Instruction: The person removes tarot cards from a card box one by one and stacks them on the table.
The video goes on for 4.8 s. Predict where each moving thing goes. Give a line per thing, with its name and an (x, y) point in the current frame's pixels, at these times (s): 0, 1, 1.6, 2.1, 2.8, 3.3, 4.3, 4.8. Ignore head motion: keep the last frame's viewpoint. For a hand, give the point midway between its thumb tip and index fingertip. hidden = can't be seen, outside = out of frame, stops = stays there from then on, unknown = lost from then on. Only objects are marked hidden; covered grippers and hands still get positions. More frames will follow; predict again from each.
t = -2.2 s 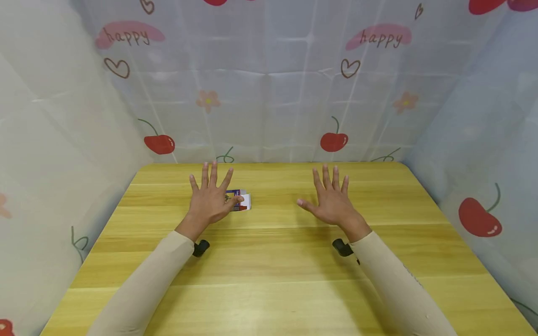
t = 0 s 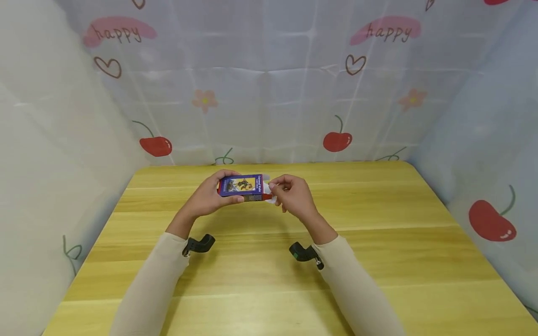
dark tarot card with yellow window: hidden (264, 181) (276, 173) (293, 187) (330, 211) (332, 215) stops
right hand: (272, 186) (275, 190) (296, 173) (315, 172) (341, 193) (340, 199) (286, 185) (275, 191)

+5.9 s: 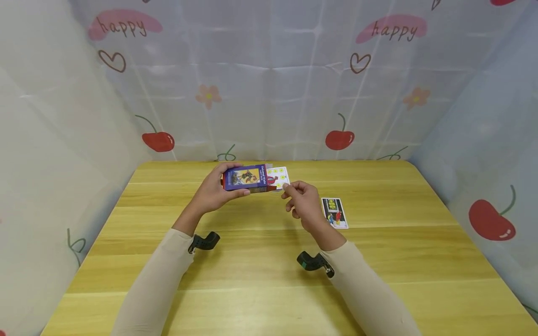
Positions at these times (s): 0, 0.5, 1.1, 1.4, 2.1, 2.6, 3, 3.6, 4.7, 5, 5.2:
tarot card with red-robed figure and yellow coins: (275, 178) (280, 175) (297, 172) (308, 179) (309, 189) (309, 189) (320, 182) (330, 202) (333, 210) stops
right hand: (287, 187) (286, 185) (307, 179) (314, 176) (321, 179) (322, 184) (332, 190) (346, 215) (350, 221) (351, 226) (350, 227)

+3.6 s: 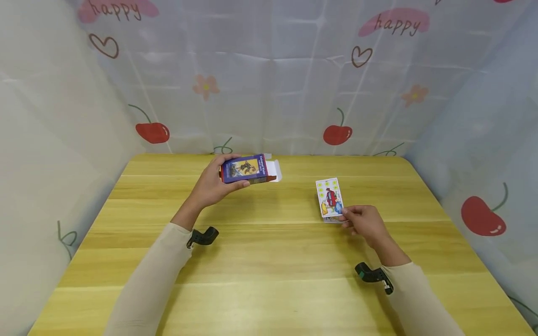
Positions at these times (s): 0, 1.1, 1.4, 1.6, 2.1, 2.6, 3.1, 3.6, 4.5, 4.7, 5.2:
tarot card with red-robed figure and yellow coins: (330, 198) (334, 205) (335, 206) stops
white tarot card with crowned figure: hidden hidden hidden hidden hidden hidden hidden (285, 174) (298, 167) stops
left hand: (247, 169) (247, 169) (248, 169) (248, 170) (248, 171) (250, 172) stops
right hand: (344, 210) (347, 216) (349, 221) (347, 222) (331, 207) (282, 180) (277, 188) (296, 180) (307, 173) (296, 174) (292, 181)

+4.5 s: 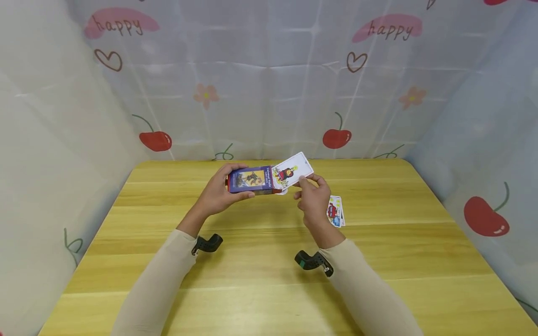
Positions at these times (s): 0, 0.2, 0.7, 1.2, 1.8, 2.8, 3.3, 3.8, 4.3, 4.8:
white tarot card with crowned figure: (292, 171) (287, 170) (291, 169) (307, 185) (328, 203) stops
right hand: (305, 177) (294, 178) (290, 184) (322, 197) (342, 214) (341, 224) (329, 202) (283, 183) (276, 194) (278, 194)

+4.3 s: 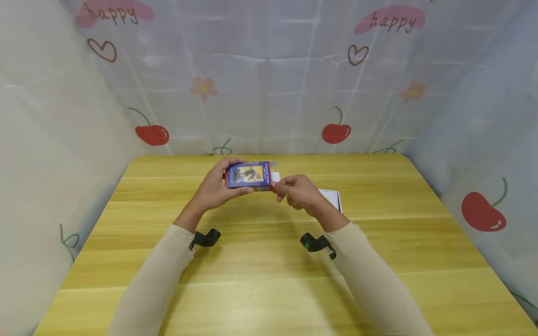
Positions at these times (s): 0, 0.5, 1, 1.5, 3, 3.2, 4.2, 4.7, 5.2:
tarot card with red enthroned figure: hidden hidden (272, 174) (276, 173) (304, 172) (308, 174) (325, 199) (328, 203) (327, 204)
right hand: (276, 190) (278, 189) (280, 190) (287, 180) (305, 176) (312, 179) (336, 210) (339, 216) (339, 217)

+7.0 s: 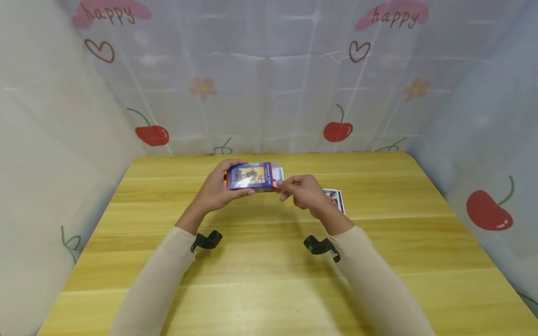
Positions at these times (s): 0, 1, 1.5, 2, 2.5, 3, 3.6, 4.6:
tarot card with red and yellow juggler: (277, 175) (293, 170) (288, 170) (288, 168) (321, 185) (333, 202) (331, 202) (334, 198)
right hand: (281, 187) (308, 172) (293, 173) (288, 185) (329, 200) (344, 216) (342, 218) (288, 184)

